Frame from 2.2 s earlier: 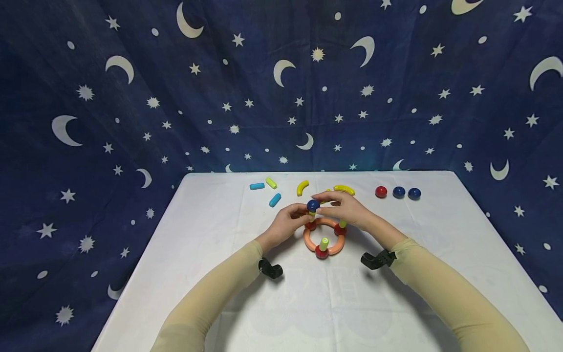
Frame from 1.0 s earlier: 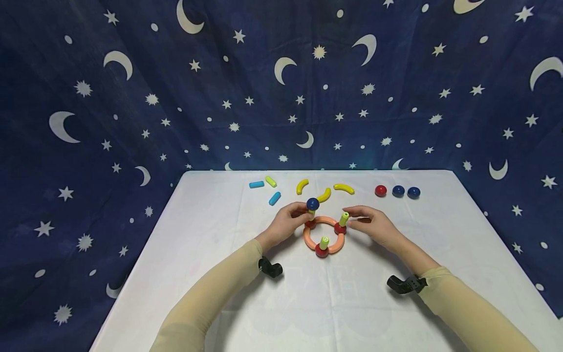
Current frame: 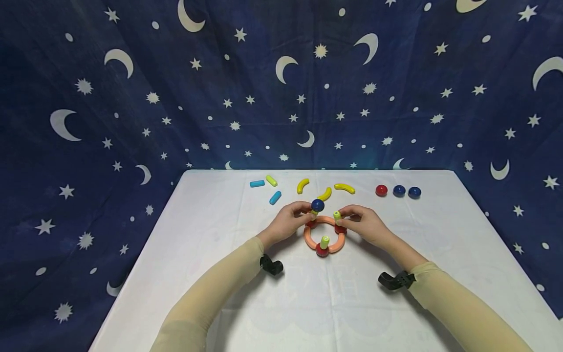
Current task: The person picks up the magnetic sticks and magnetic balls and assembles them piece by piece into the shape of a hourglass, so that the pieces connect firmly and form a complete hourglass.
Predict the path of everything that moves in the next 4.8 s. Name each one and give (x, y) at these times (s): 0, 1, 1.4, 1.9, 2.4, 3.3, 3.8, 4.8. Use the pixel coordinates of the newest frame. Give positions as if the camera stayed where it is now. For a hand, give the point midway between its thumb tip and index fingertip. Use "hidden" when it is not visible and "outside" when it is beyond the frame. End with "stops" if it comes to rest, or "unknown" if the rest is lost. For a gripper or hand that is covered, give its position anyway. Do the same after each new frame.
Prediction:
left hand: (317, 213) (325, 216) (322, 218) (312, 222) (310, 240) (319, 219) (324, 220) (326, 222)
right hand: (340, 218) (336, 219) (338, 221) (341, 223) (324, 214) (345, 226) (336, 226) (335, 226)

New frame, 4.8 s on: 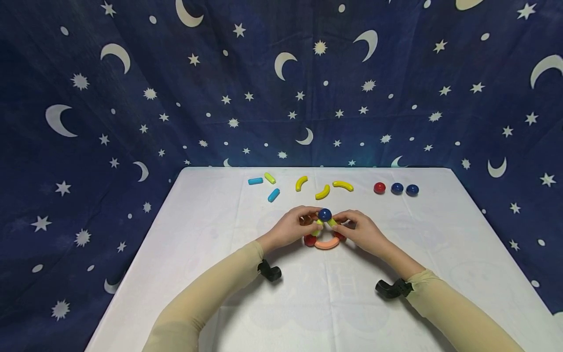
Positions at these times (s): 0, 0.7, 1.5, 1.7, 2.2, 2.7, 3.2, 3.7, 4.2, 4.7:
light blue magnetic stick: (274, 195) (274, 195) (274, 195) (274, 195) (274, 193) (275, 195) (295, 193) (311, 199) stops
left hand: (325, 220) (311, 227) (304, 215) (306, 213) (277, 192) (276, 197) (297, 198) (314, 203) (317, 207) (308, 223)

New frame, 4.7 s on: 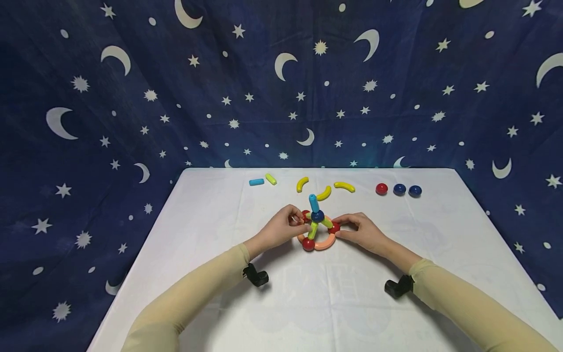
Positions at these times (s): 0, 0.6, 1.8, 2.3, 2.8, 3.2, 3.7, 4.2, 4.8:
light blue magnetic stick: (314, 203) (318, 199) (331, 204) stops
light blue magnetic stick: (256, 182) (256, 182) (256, 182) (256, 182) (256, 182) (256, 182) (258, 182) (259, 183) (258, 193)
left hand: (309, 225) (306, 237) (311, 213) (300, 208) (261, 187) (254, 182) (259, 184) (258, 186) (257, 195)

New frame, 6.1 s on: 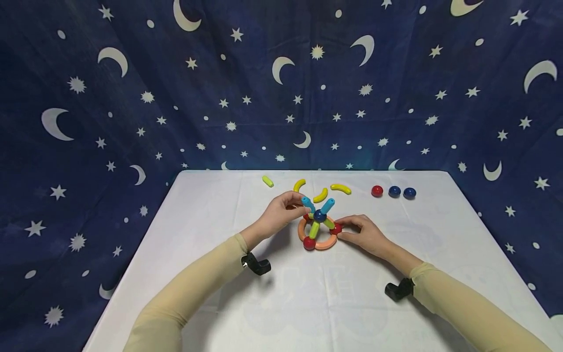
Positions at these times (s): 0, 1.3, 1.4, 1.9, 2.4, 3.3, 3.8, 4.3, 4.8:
dark blue magnetic ball: (409, 194) (409, 194) (409, 194) (409, 194) (409, 194) (410, 193) (415, 172) (331, 175) (309, 189)
right hand: (338, 229) (347, 220) (357, 211) (419, 190) (423, 190) (417, 193) (420, 171) (336, 175) (313, 188)

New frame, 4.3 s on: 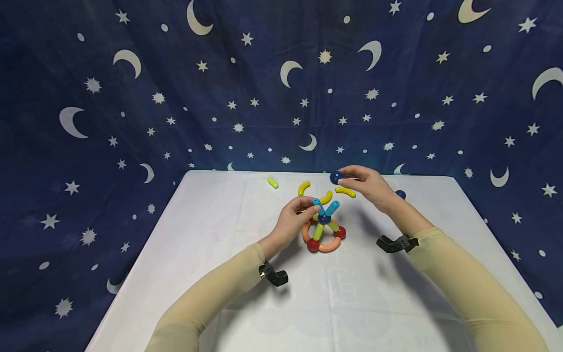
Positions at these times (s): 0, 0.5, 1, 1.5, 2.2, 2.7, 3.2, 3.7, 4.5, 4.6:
dark blue magnetic ball: (337, 177) (314, 190) (313, 195) (314, 194) (313, 195) (313, 195) (313, 195) (313, 195) (309, 200) (309, 200)
dark blue magnetic ball: (400, 195) (400, 195) (400, 195) (400, 195) (400, 195) (400, 195) (400, 195) (403, 194) (363, 185) (355, 187)
left hand: (320, 205) (320, 205) (320, 206) (323, 209) (331, 210) (333, 211) stops
right hand: (342, 177) (318, 189) (316, 194) (324, 187) (378, 170) (414, 183) (409, 191) (410, 192) (368, 186) (360, 189)

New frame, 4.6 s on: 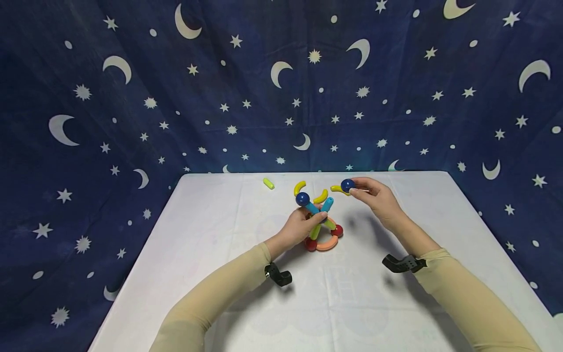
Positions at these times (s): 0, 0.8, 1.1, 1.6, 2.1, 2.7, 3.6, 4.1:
dark blue magnetic ball: (347, 185) (333, 193) stops
right hand: (353, 187) (338, 193) (338, 193) (338, 194) (338, 193) (338, 193) (350, 176) (343, 186)

